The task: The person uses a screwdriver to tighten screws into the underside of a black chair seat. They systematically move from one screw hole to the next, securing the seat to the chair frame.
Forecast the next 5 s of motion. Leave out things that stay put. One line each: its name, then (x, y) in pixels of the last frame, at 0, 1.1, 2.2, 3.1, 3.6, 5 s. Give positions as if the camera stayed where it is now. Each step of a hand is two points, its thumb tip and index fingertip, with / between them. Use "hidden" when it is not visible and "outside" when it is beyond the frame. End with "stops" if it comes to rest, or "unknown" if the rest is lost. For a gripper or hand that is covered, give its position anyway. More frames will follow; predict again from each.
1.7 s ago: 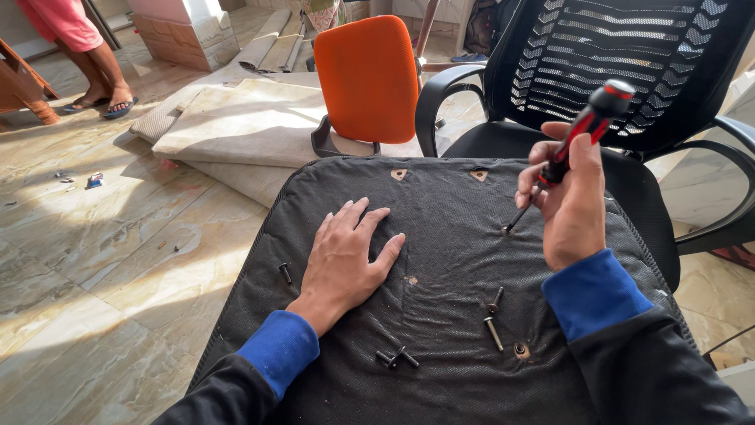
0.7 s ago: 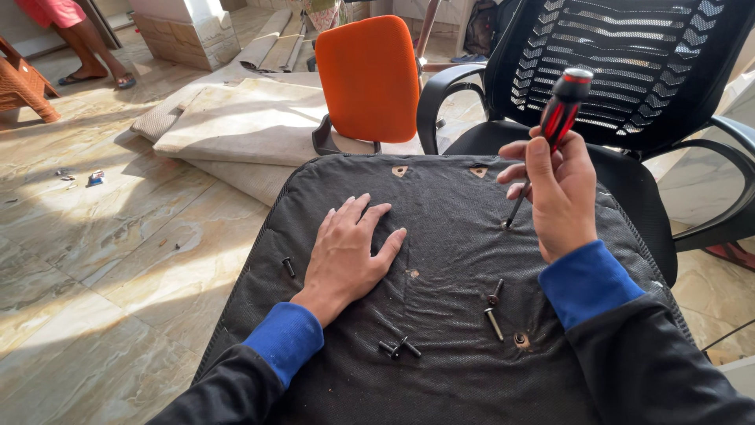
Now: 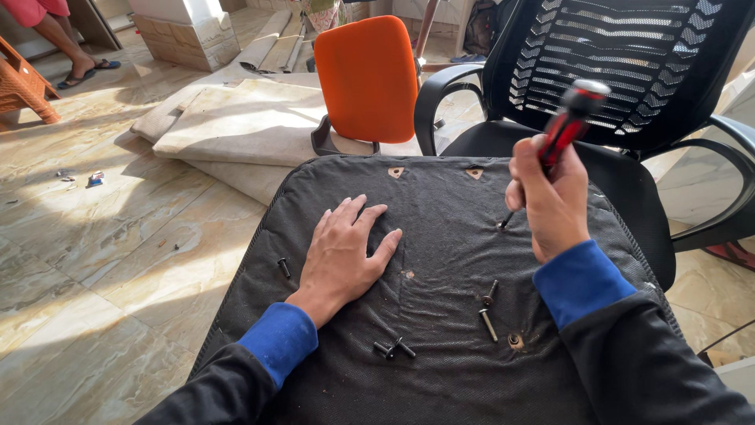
right hand: (523, 140)/(526, 148) (540, 134)/(540, 139) (578, 131)/(544, 127) (596, 131)/(540, 131) (558, 136)/(535, 129) (563, 129)/(530, 130)

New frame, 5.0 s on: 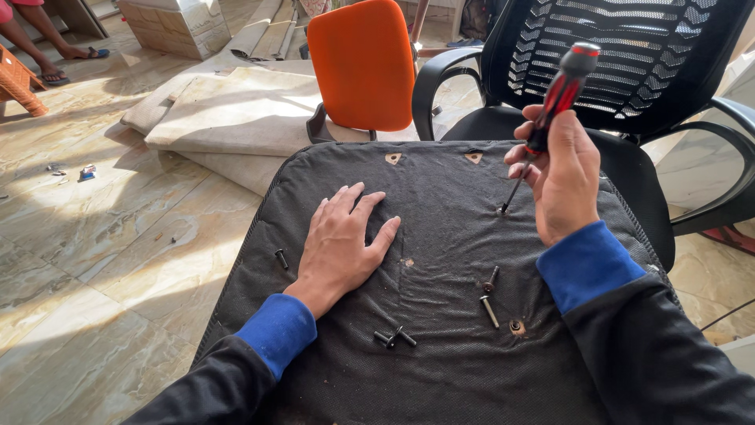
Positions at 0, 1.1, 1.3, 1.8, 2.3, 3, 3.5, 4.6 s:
red and black screwdriver: (549, 118) (556, 118) (575, 122) (560, 121) (569, 120) (564, 117) (556, 119) (566, 118)
right hand: (568, 113)/(532, 114) (557, 115)/(544, 105) (564, 111)/(548, 114) (539, 117)/(536, 103) (583, 111)/(549, 107) (553, 115)/(543, 117) (545, 118)/(545, 116) (565, 113)/(546, 107)

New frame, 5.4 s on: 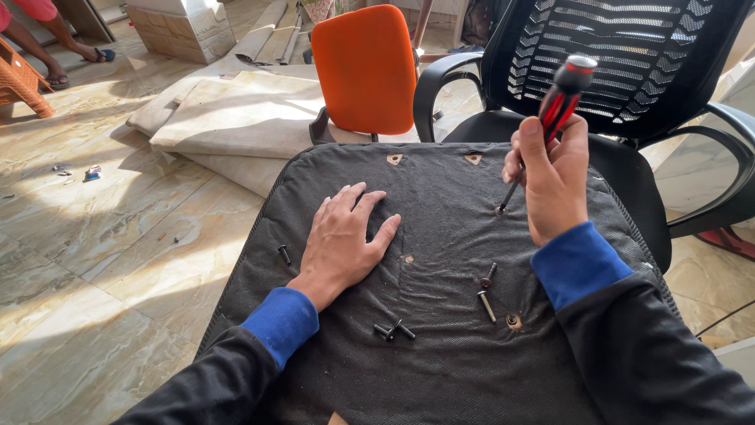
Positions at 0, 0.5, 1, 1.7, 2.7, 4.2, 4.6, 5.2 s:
red and black screwdriver: (550, 123) (563, 127) (569, 125) (563, 121) (517, 190) (523, 247) (534, 259) (534, 251)
dark metal screw: (490, 274) (490, 274) (490, 274) (490, 274) (490, 274) hidden (508, 296) (511, 285)
left hand: (396, 221)/(378, 193) (397, 221)/(379, 193) (398, 222)/(379, 193) (396, 220)/(378, 192) (396, 222)/(379, 196) (400, 234)/(403, 222) (394, 228)/(387, 202) (404, 232)/(402, 204)
right hand: (536, 116)/(534, 118) (551, 116)/(551, 117) (564, 117)/(543, 116) (573, 115)/(544, 109) (494, 212)/(519, 202) (500, 272)/(495, 251) (531, 294)/(504, 288) (523, 280)/(507, 278)

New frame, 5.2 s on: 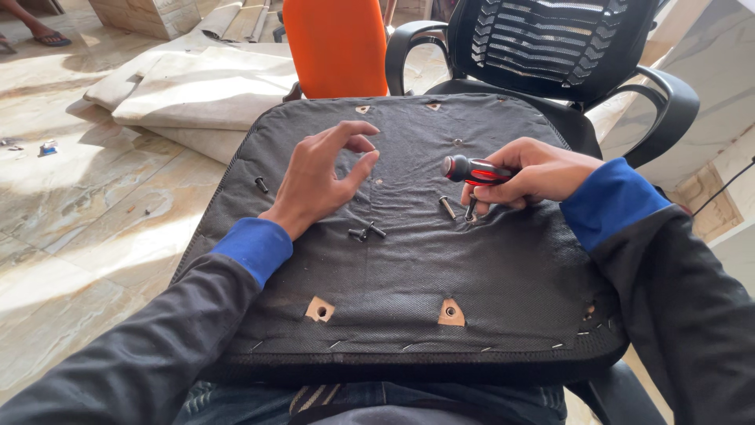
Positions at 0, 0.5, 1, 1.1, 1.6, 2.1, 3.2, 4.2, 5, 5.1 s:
red and black screwdriver: (490, 174) (489, 170) (492, 165) (488, 169) (493, 136) (546, 64) (540, 72) (538, 73) (531, 74) (529, 73)
dark metal screw: (471, 208) (468, 205) hidden hidden hidden (478, 191) stops
left hand: (376, 159)/(373, 133) (466, 199)/(457, 149) (475, 205)/(458, 147) (475, 203)/(458, 146) (476, 203)/(468, 179) (474, 204)/(469, 182) (472, 204)/(469, 181) (476, 211)/(471, 178) (478, 203)/(464, 184) (478, 202)/(466, 185)
right hand: (480, 199)/(468, 202) (476, 193)/(465, 190) (474, 189)/(474, 177) (473, 190)/(477, 180) (477, 156)/(479, 143) (578, 38)/(530, 30) (548, 62)/(528, 41) (533, 58)/(516, 36) (547, 59)/(503, 45) (543, 59)/(500, 45)

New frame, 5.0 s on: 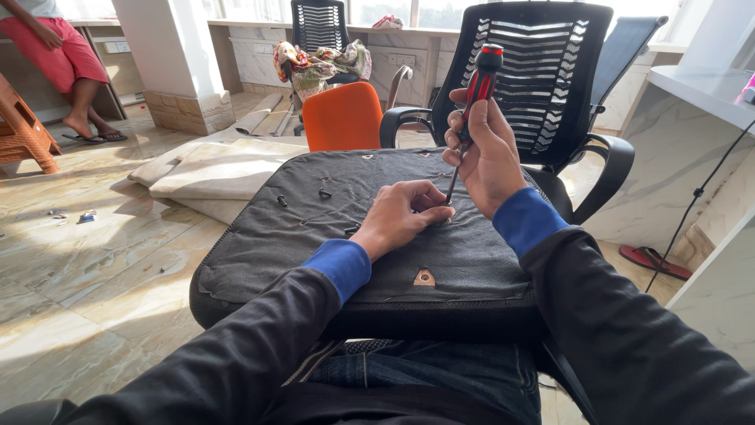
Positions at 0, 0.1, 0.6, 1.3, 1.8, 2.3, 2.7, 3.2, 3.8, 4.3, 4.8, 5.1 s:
red and black screwdriver: (474, 112) (473, 112) (473, 112) (461, 112) (470, 112) (472, 112) (476, 113) (461, 113) (458, 115) (455, 116) (461, 117) (462, 118)
left hand: (452, 214)/(441, 204) (451, 214)/(443, 204) (450, 213)/(444, 202) (453, 213)/(447, 203) (451, 215)/(447, 204) (454, 216)/(441, 205) (452, 217)/(441, 206) (452, 217)/(444, 205) (450, 223)/(443, 212) (453, 221)/(440, 206) (431, 237)/(420, 209) (387, 244)/(376, 202)
right hand: (481, 100)/(455, 97) (478, 100)/(453, 97) (476, 100)/(454, 94) (473, 102)/(441, 103) (481, 100)/(447, 102) (483, 100)/(449, 105) (476, 101)/(453, 105) (468, 103)/(442, 106) (463, 107)/(445, 110) (448, 112)/(445, 111) (453, 109)/(448, 115) (471, 105)/(446, 110)

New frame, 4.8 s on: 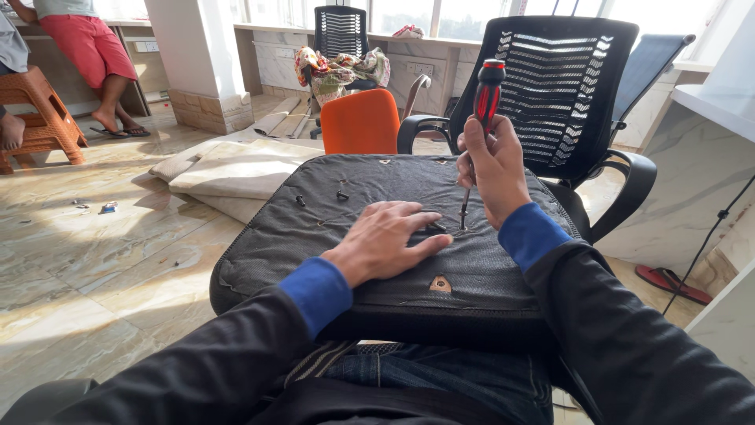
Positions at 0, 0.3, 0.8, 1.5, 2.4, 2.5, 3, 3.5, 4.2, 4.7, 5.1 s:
red and black screwdriver: (481, 128) (483, 129) (479, 128) (493, 130) (492, 130) (491, 129) (498, 131) (496, 131) (497, 132) (491, 130) (491, 130)
left hand: (446, 244)/(435, 217) (402, 250)/(392, 208) (402, 251)/(394, 215) stops
right hand: (475, 119)/(468, 124) (492, 116)/(466, 120) (481, 120)/(470, 120) (507, 118)/(476, 121) (504, 116)/(475, 123) (490, 119)/(480, 125) (493, 118)/(485, 124) (491, 118)/(484, 130) (506, 118)/(479, 117) (502, 119)/(473, 123) (504, 117)/(472, 123)

